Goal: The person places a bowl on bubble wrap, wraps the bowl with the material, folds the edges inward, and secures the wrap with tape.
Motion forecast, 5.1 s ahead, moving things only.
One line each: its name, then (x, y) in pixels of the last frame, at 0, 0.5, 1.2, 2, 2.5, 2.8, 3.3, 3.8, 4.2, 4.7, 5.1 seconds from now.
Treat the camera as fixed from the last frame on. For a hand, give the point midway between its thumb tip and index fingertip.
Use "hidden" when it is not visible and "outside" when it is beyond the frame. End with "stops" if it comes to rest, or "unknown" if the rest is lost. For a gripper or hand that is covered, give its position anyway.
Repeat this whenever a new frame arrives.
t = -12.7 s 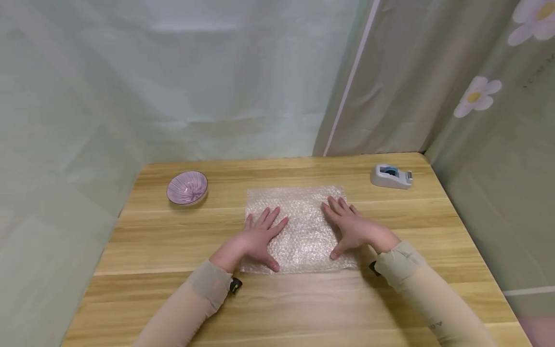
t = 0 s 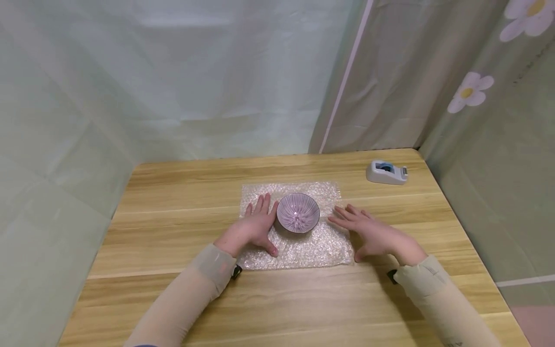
right hand: (333, 239) (330, 238) (331, 241) (330, 235) (328, 231) (327, 228) (320, 223) (311, 217) (304, 211) (296, 210) (295, 215)

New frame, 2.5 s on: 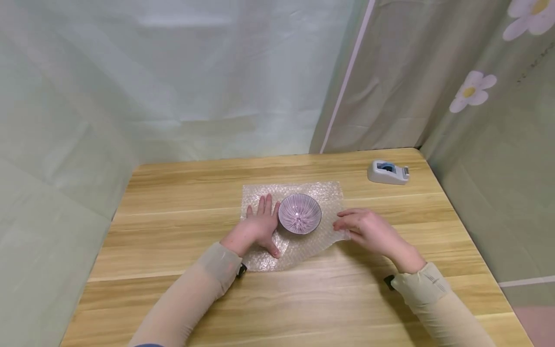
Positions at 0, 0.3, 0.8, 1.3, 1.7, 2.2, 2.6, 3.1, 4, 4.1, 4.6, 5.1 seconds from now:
left hand: (269, 229) (268, 228) (269, 228) (269, 228) (269, 229) (269, 229) (269, 229) (269, 229) (268, 228) (267, 227) (275, 208) (290, 227)
right hand: (330, 232) (329, 229) (322, 224) (313, 218) (306, 212) (297, 211) (296, 215) (295, 220) (294, 209) (293, 207) (289, 198) (290, 198)

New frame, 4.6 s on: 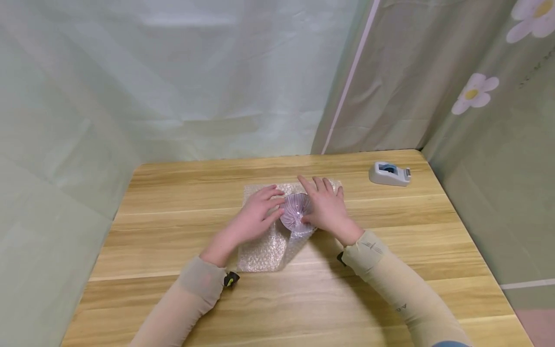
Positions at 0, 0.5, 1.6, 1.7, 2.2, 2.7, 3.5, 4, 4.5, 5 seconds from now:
left hand: (277, 208) (291, 227) (297, 236) stops
right hand: (291, 199) (292, 198) (299, 188) (303, 184) (336, 174) (327, 183) stops

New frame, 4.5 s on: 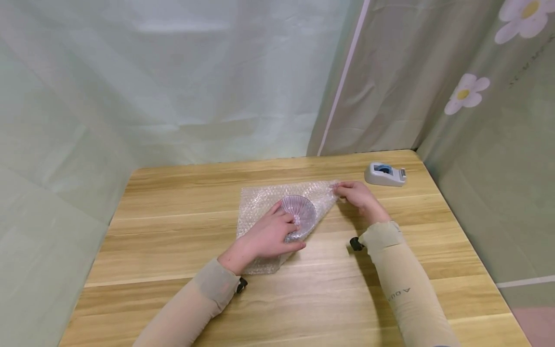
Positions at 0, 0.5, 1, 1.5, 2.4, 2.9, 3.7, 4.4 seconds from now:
clear bubble wrap sheet: (283, 224) (282, 223) (283, 223) (282, 223) (277, 224) (274, 225) stops
right hand: (325, 188) (325, 188) (324, 188) (321, 186) (298, 199) (290, 211) (288, 218) (288, 222)

